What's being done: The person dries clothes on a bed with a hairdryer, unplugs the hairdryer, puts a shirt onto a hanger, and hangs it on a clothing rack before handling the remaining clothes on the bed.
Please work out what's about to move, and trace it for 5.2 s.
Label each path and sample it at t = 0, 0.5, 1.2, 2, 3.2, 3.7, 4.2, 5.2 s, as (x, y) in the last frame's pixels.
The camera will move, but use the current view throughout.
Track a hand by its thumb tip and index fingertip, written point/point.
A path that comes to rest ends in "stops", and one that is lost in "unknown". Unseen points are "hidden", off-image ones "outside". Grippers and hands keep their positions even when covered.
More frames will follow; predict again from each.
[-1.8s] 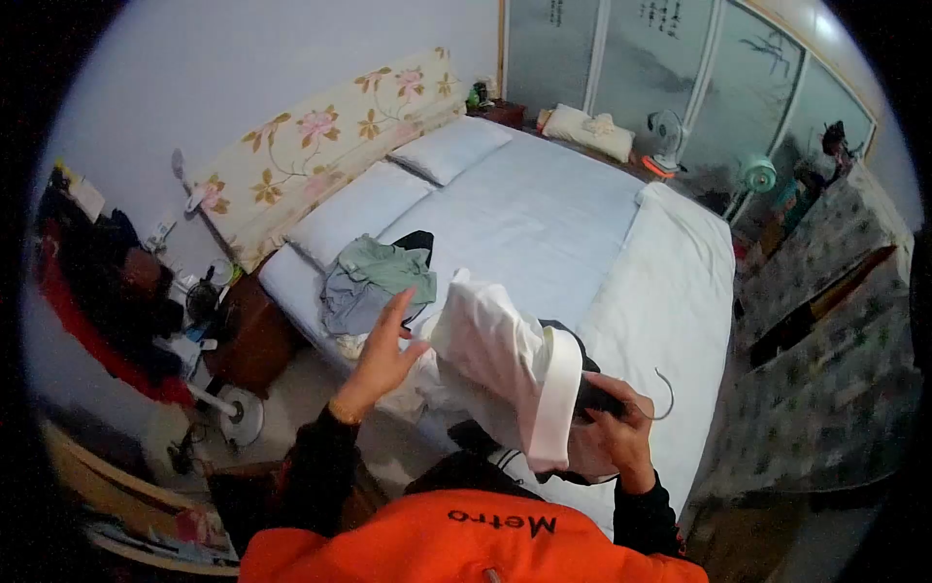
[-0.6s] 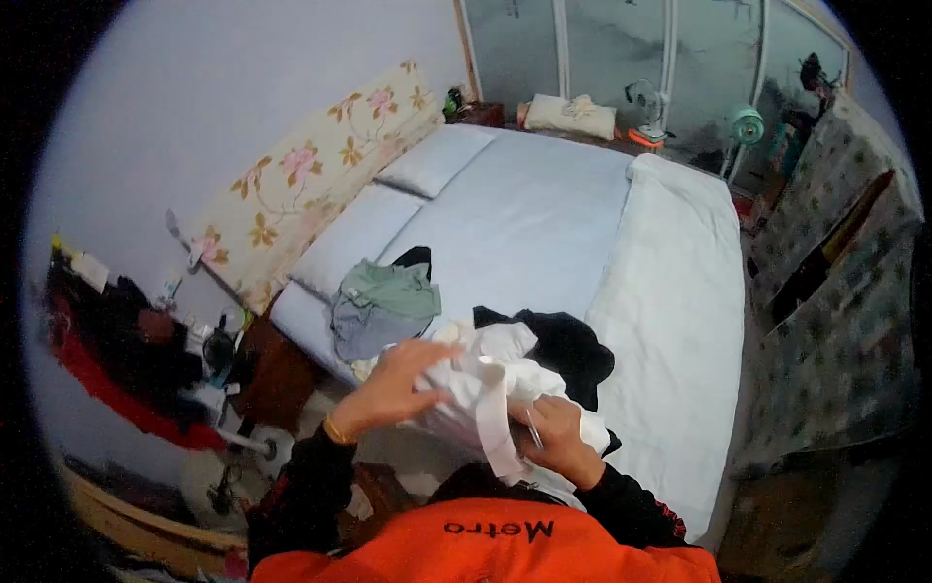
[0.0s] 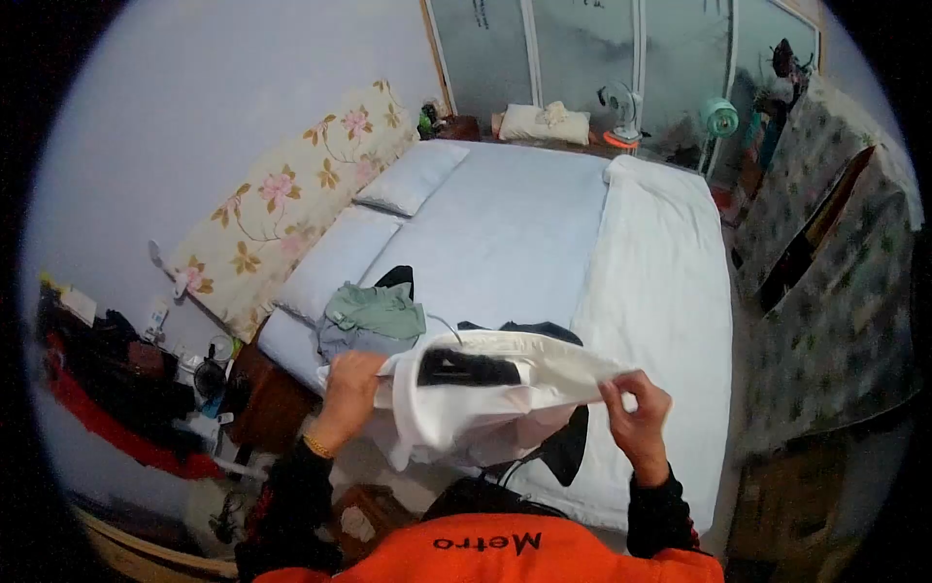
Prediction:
white polo shirt: (488, 401) (462, 396) (462, 386) (453, 387) (463, 345) (507, 384) (480, 374) (465, 357)
white hanger with black garment: (466, 366) (454, 346) (422, 318) (483, 346) (599, 281) (552, 283) (548, 280) (529, 261)
left hand: (379, 378)/(390, 363) (358, 358)/(367, 341) (307, 356)/(307, 337) (355, 348)/(364, 335) (327, 303)/(329, 300) (421, 293)/(412, 247) (345, 288)/(336, 257) (452, 368)/(453, 346)
right hand: (594, 390)/(606, 394) (551, 368)/(537, 359) (622, 385)/(622, 392) (599, 343)/(599, 331) (531, 127)/(574, 198) (453, 151)/(486, 213) (486, 139)/(523, 205) (481, 110)/(506, 160)

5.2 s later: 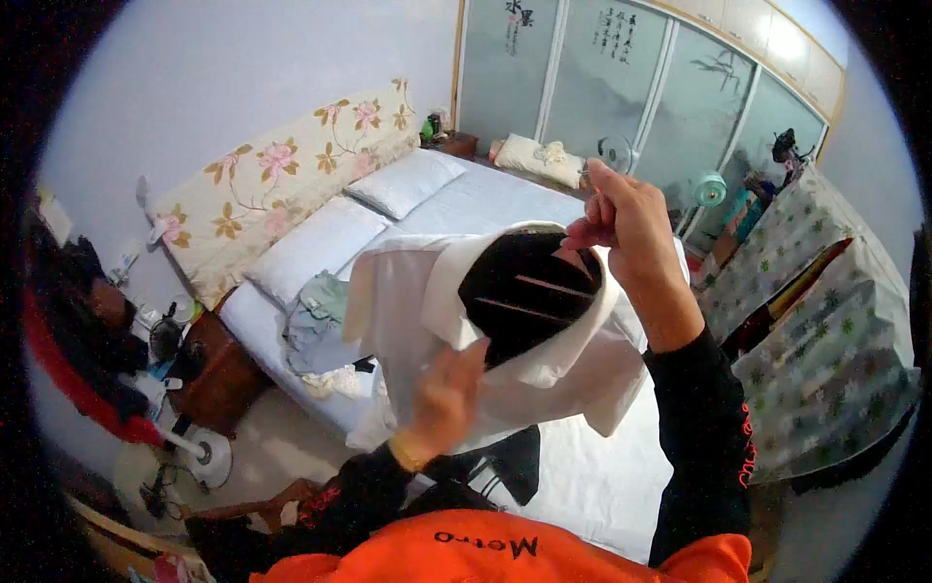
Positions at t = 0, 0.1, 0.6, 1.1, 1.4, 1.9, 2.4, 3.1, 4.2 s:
white polo shirt: (473, 364) (483, 380) (437, 352) (391, 420) (471, 401) (558, 345) (565, 327) (552, 370) (558, 382)
white hanger with black garment: (539, 287) (537, 286) (483, 269) (291, 346) (485, 310) (560, 401) stops
left hand: (487, 370)/(493, 349) (453, 368)/(462, 344) (519, 383)/(514, 336) (254, 361)/(235, 350) (439, 318)/(438, 307) (448, 495)/(458, 482) (450, 480)/(457, 474) (547, 401)/(555, 395) (548, 395)/(547, 395)
right hand: (594, 159)/(604, 205) (586, 159)/(598, 207) (529, 126)/(528, 177) (345, 128)/(350, 226) (609, 219)/(606, 258) (612, 395)/(602, 385) (565, 384)/(558, 362) (558, 445)/(558, 439) (550, 409)/(553, 409)

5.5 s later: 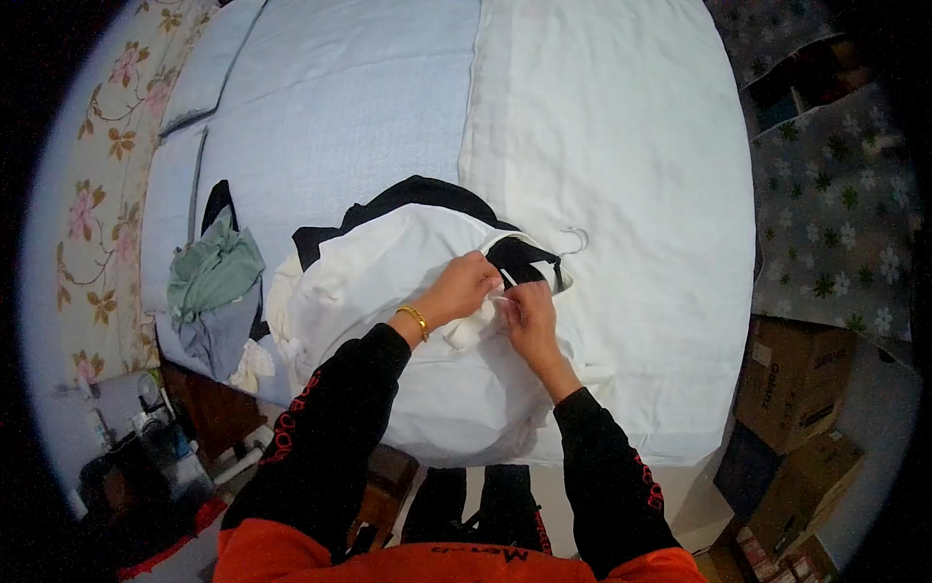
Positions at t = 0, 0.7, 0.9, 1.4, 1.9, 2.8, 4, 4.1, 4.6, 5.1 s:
white polo shirt: (444, 338) (440, 335) (440, 332) (436, 331) (433, 328) hidden hidden hidden hidden outside
left hand: (494, 284)/(492, 281) (496, 276)/(491, 281) (501, 277)/(496, 277) (501, 279)/(498, 277) (457, 281)/(462, 257) (230, 468)/(219, 455) unknown
right hand: (505, 304)/(509, 298) (503, 300)/(509, 296) (504, 291)/(514, 288) (503, 289)/(513, 283) (540, 271)/(550, 263) unknown

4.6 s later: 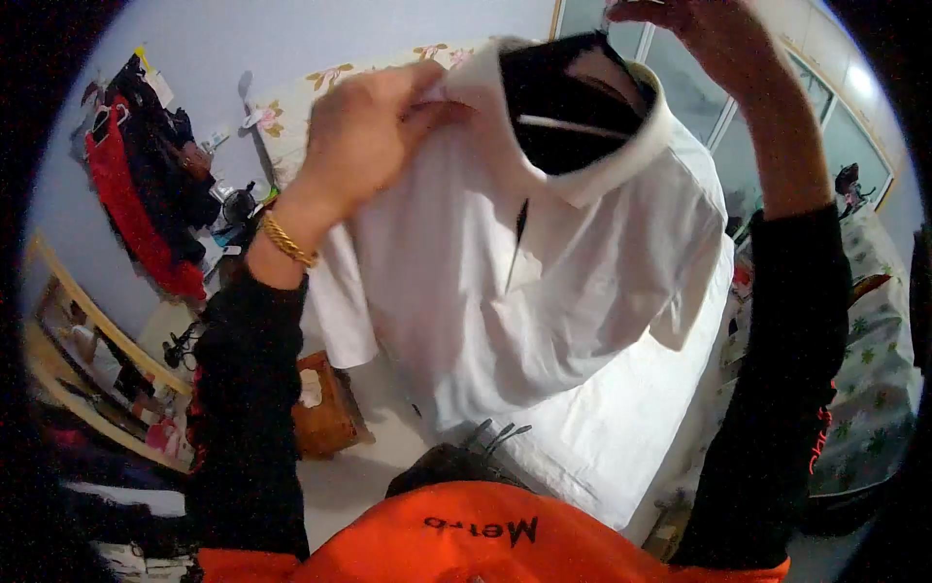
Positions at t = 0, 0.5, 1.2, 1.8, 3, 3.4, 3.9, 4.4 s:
white polo shirt: (510, 255) (320, 247) (249, 289) (222, 263) (247, 226) stops
white hanger with black garment: (578, 99) (304, 46) (198, 106) (169, 64) (161, 44) (180, 43) stops
left hand: (450, 110)/(442, 83) (189, 125)/(191, 106) (128, 174)/(134, 158) (109, 144)/(111, 139) (91, 121)/(91, 132) (112, 123)/(114, 129) stops
right hand: outside (539, 42)/(536, 14) (510, 135)/(489, 120) (388, 219)/(390, 212) (355, 310)/(322, 294) (372, 314)/(324, 294) (382, 317)/(336, 287) (367, 333)/(337, 295)

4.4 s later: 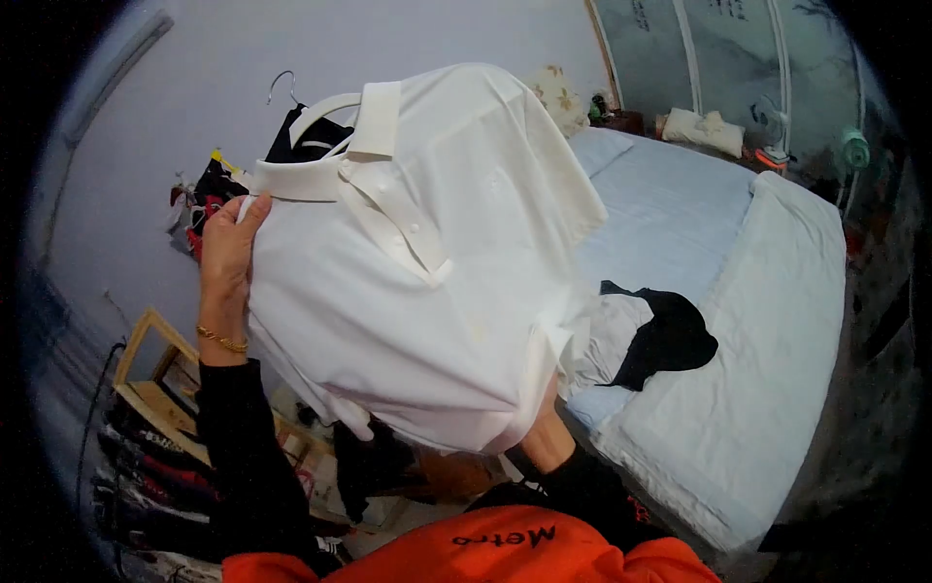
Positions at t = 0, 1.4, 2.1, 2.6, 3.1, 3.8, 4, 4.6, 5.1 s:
white polo shirt: (430, 270) (417, 279) (417, 275) (391, 272) (456, 245) (460, 229) (456, 222) (453, 213) (465, 223)
white hanger with black garment: (316, 130) (311, 134) (273, 149) (198, 163) (231, 139) (257, 153) (254, 152) (261, 141) (269, 141)
left hand: (266, 194)/(270, 202) (261, 195)/(261, 204) (240, 213)/(235, 226) (196, 218)/(193, 219) (225, 183)/(211, 198) (263, 199)/(265, 215) (262, 198)/(260, 215) (269, 194)/(265, 213) (269, 198)/(273, 217)
right hand: (537, 348)/(505, 322) (529, 370)/(531, 336) (578, 337)/(587, 323) (554, 379)/(555, 376) (628, 385)/(624, 364) (617, 441)/(609, 403) (614, 439)/(609, 402) (547, 337)/(573, 288) (578, 307)/(584, 278)

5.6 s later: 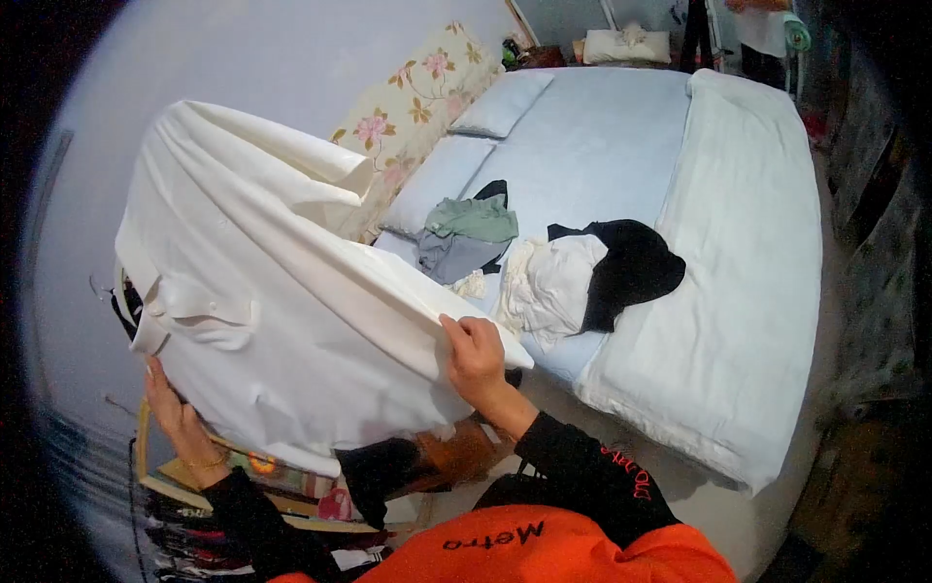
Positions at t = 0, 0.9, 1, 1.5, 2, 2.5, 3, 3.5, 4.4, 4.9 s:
white polo shirt: (291, 291) (295, 313) (288, 319) (277, 321) (273, 354) (330, 385) (298, 408) (277, 458) (322, 504) (302, 522)
white hanger with black garment: (128, 303) (132, 315) (131, 322) (135, 346) (148, 358) (253, 314) (226, 308) (239, 318) (227, 404) (210, 449)
left hand: (152, 362)/(160, 352) (178, 386)/(167, 366) (188, 407)/(165, 378) (156, 395)/(167, 392) (164, 408)/(167, 406) (219, 379)/(216, 378) (213, 409)/(183, 389) (198, 427)/(203, 415) (205, 469)/(206, 452) (213, 516)/(212, 502)
right hand: (456, 343)/(447, 317) (448, 341)/(440, 316) (451, 342)/(441, 319) (434, 352)/(413, 330) (474, 395)/(454, 390) (400, 293)/(368, 271) (250, 280)/(253, 264) (244, 323)/(247, 299) (289, 357)/(294, 338) (244, 381)/(234, 371)

